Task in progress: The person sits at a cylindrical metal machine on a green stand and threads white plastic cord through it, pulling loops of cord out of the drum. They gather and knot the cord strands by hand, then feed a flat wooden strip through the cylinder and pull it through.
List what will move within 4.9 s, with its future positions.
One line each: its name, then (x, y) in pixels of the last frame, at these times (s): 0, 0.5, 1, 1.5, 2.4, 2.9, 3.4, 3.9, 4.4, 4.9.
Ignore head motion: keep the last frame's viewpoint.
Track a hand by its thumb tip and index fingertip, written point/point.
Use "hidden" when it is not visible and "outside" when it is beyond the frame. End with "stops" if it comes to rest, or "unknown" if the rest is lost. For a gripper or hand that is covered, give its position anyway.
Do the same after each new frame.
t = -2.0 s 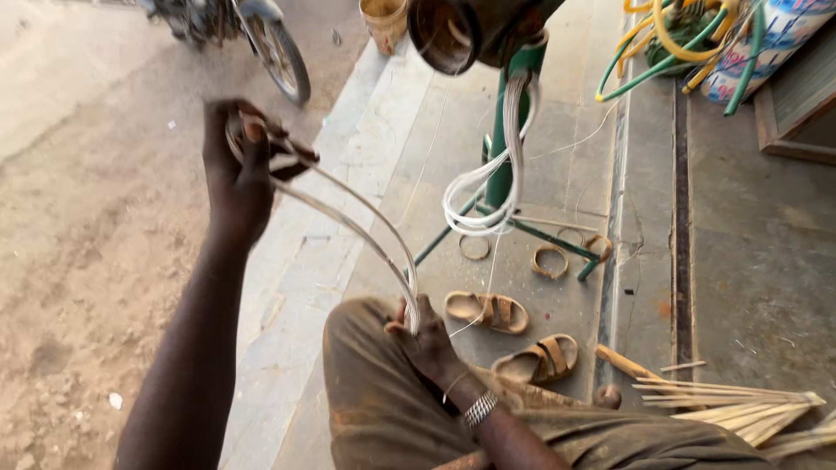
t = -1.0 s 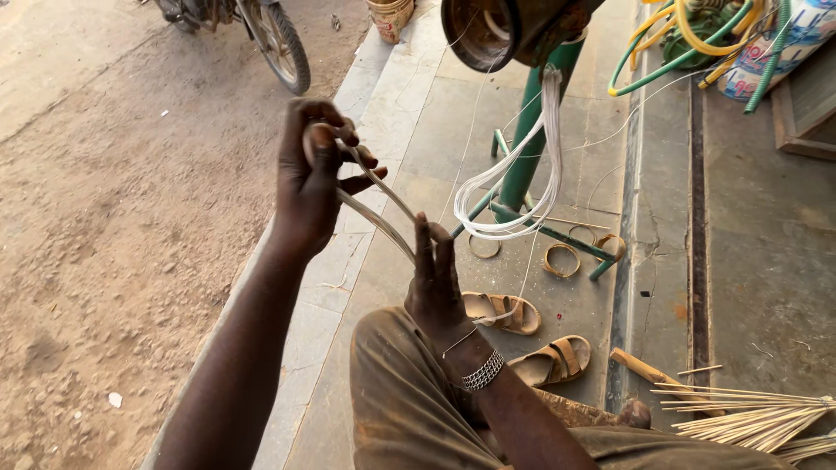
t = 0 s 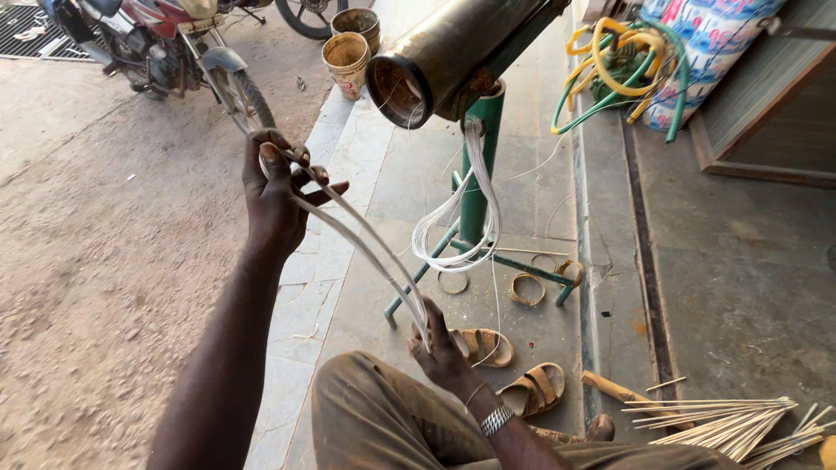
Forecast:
white cord bundle: (359, 238) (384, 230) (414, 236) (432, 251) (418, 258) (431, 254) (435, 287) (432, 276) (446, 268) (456, 295)
left hand: (269, 144)/(286, 145) (315, 149)/(328, 150) (335, 170)/(341, 167) (353, 182)/(357, 178) (346, 206)/(359, 196) (367, 202)/(382, 194) (400, 222)/(427, 206) (417, 205)/(433, 221) (445, 262)/(469, 275) (421, 217)/(445, 242)
right hand: (411, 341)/(426, 296) (466, 316)/(464, 274) (435, 340)/(461, 283) (446, 298)/(449, 280) (452, 259)/(449, 240) (446, 252)/(456, 244) (424, 215)/(418, 204) (433, 204)/(425, 196) (435, 197)/(426, 189) (430, 223)/(417, 216)

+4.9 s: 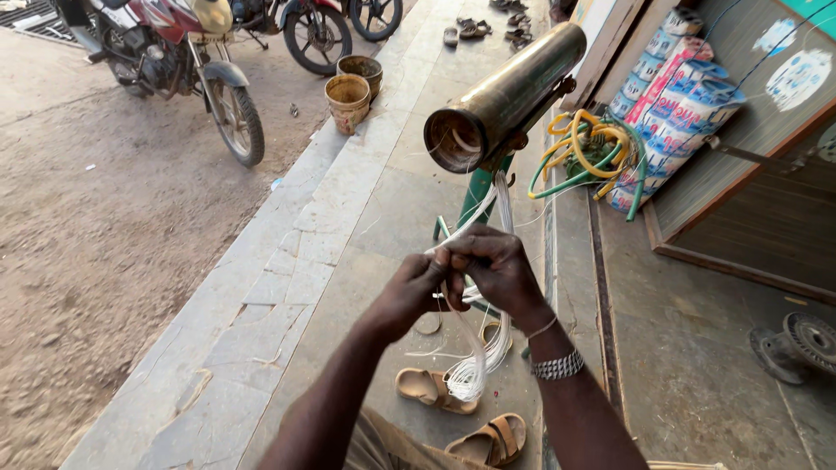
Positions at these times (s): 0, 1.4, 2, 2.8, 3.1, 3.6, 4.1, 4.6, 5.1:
white cord bundle: (468, 329) (340, 237) (346, 276) (346, 305) (339, 298) (377, 304) (382, 326) (352, 305) (354, 309)
left hand: (442, 252)/(459, 278) (181, 181)/(235, 183) (265, 213)/(304, 204) (289, 233)/(314, 260) (234, 195)/(269, 229) (292, 231)/(322, 253) (317, 225)/(343, 245) (314, 197)/(333, 222) (262, 200)/(292, 226)
right hand: (453, 259)/(443, 251) (443, 400)/(428, 404) (422, 439)/(400, 376) (337, 275)/(332, 266) (396, 355)/(391, 346) (434, 366)/(430, 360) (364, 292)/(364, 254) (365, 362)/(364, 334) (410, 390)/(404, 375)

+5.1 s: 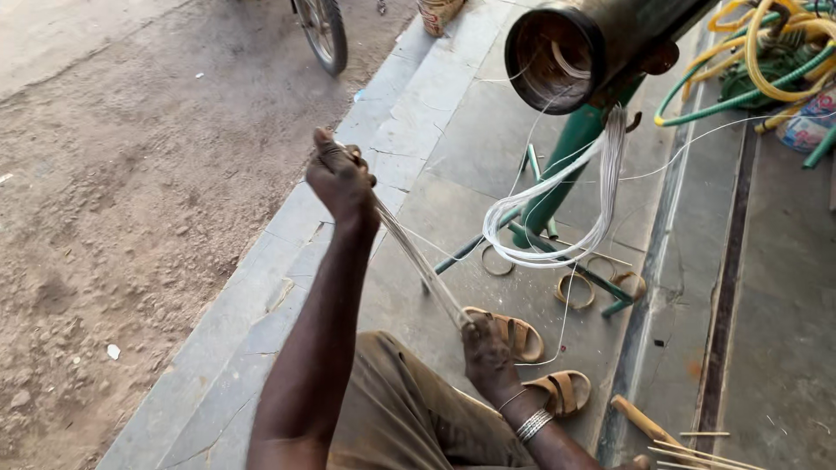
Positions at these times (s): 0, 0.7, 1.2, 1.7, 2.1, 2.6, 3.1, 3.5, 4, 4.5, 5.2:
white cord bundle: (415, 255) (424, 246) (446, 257) (499, 259) (510, 340) (531, 332) (557, 332) (542, 309) (552, 305) (550, 302) (557, 298)
left hand: (314, 128)/(348, 160) (303, 153)/(336, 177) (349, 181)/(383, 199) (499, 271)/(516, 243) (540, 318)/(529, 297) (542, 269)/(540, 288) (560, 278)/(568, 282) (569, 277)/(575, 279) (573, 275)/(578, 268) (577, 260)/(577, 256) (566, 258)/(565, 251)
right hand: (471, 340)/(465, 325) (483, 318)/(487, 320) (490, 332)/(498, 319) (498, 314)/(532, 281) (527, 305)/(533, 282) (565, 277)/(557, 274) (590, 275)/(586, 271) (603, 285)/(600, 275) (606, 281)/(609, 273) (601, 270)/(609, 259) (589, 272)/(588, 272)

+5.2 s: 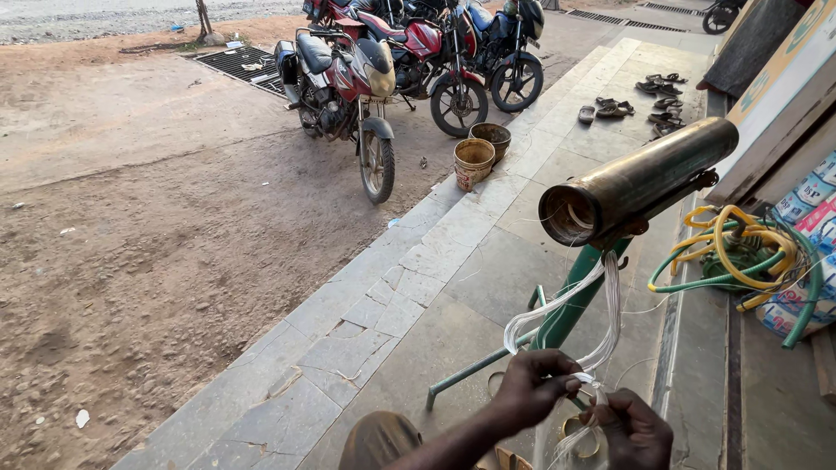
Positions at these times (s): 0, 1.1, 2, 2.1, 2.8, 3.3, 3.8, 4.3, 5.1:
white cord bundle: (568, 424) (543, 440) (551, 447) (555, 452) (566, 449) outside (688, 430) (611, 445) (607, 443)
metal cylinder: (636, 179) (636, 179) (636, 179) (636, 179) (639, 180) (658, 211) (683, 280) stops
left hand: (577, 384)/(577, 377) (565, 396)/(565, 391) (565, 389)/(561, 383) (566, 387)/(561, 382) (557, 408)/(557, 396) (627, 438)/(625, 422) (709, 358)/(705, 341) (634, 271)/(627, 273) (615, 294)/(634, 278)
right hand: (598, 406)/(597, 407) (593, 408)/(596, 411) (584, 400)/(588, 402) (580, 396)/(588, 404) (598, 236)/(634, 200) (677, 275)/(707, 232) (756, 300)/outside (628, 343)/(639, 314) (631, 350)/(645, 314)

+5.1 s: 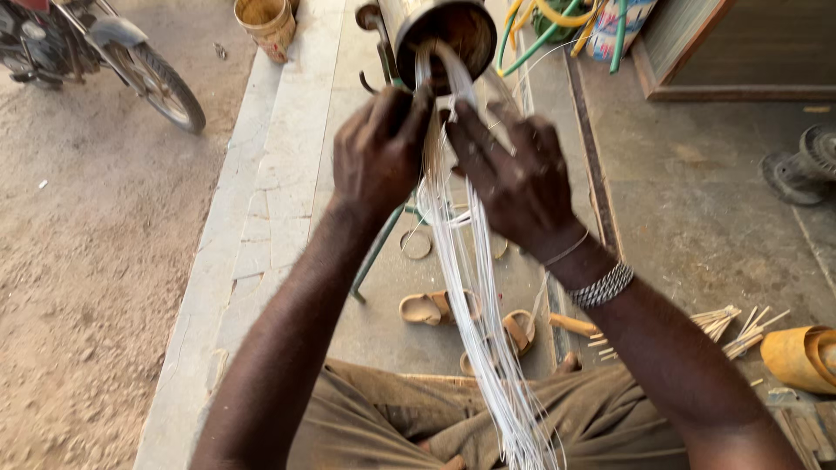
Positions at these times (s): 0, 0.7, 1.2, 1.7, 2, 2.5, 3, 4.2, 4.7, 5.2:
white cord bundle: (473, 268) (509, 273) (491, 274) (448, 261) (475, 253) (527, 232) (540, 250) (488, 230) (495, 255) (496, 228)
left hand: (421, 111)/(428, 81) (408, 95)/(405, 54) (392, 95)/(385, 48) (382, 96)/(366, 70) (419, 88)/(394, 91) (428, 67)/(403, 84) (419, 54)/(413, 55) (395, 90)/(386, 107) (392, 111)/(381, 98) (389, 123)/(377, 100)
right hand: (458, 165)/(451, 120) (466, 92)/(444, 65) (445, 92)/(431, 65) (445, 84)/(433, 59) (452, 80)/(458, 75) (481, 75)/(487, 51) (485, 82)/(486, 73) (466, 91)/(446, 57) (447, 112)/(450, 82) (456, 116)/(458, 76)

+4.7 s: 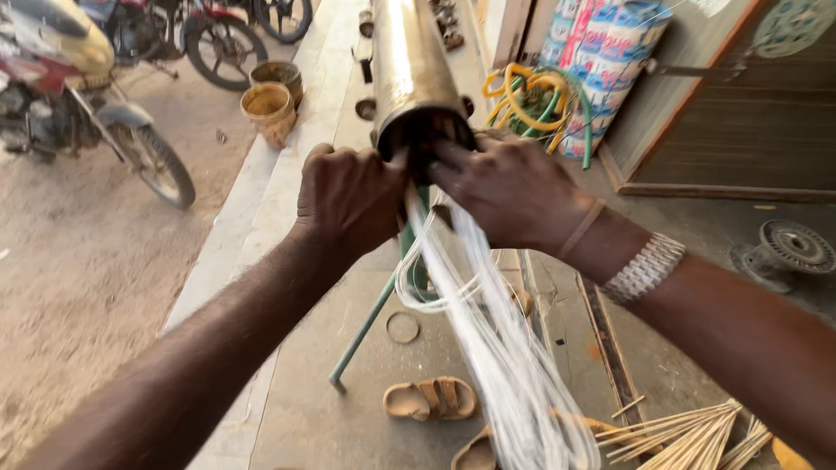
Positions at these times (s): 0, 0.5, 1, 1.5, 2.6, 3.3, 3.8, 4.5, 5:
white cord bundle: (496, 333) (496, 304) (435, 331) (465, 285) (457, 226) (448, 206) (435, 198) (430, 183) (428, 172)
left hand: (393, 188)/(383, 176) (389, 200)/(378, 179) (381, 183)/(338, 203) (410, 188)/(382, 201) (420, 206)/(434, 184) (422, 176)/(426, 153) (415, 216)/(418, 196) (412, 206)/(417, 190) (407, 169)/(413, 164)
right hand: (448, 190)/(450, 165) (455, 194)/(456, 160) (441, 195)/(426, 152) (470, 211)/(447, 166) (480, 223)/(450, 181) (459, 169)/(452, 145) (453, 192)/(450, 165) (451, 190)/(448, 170) (449, 163)/(443, 145)

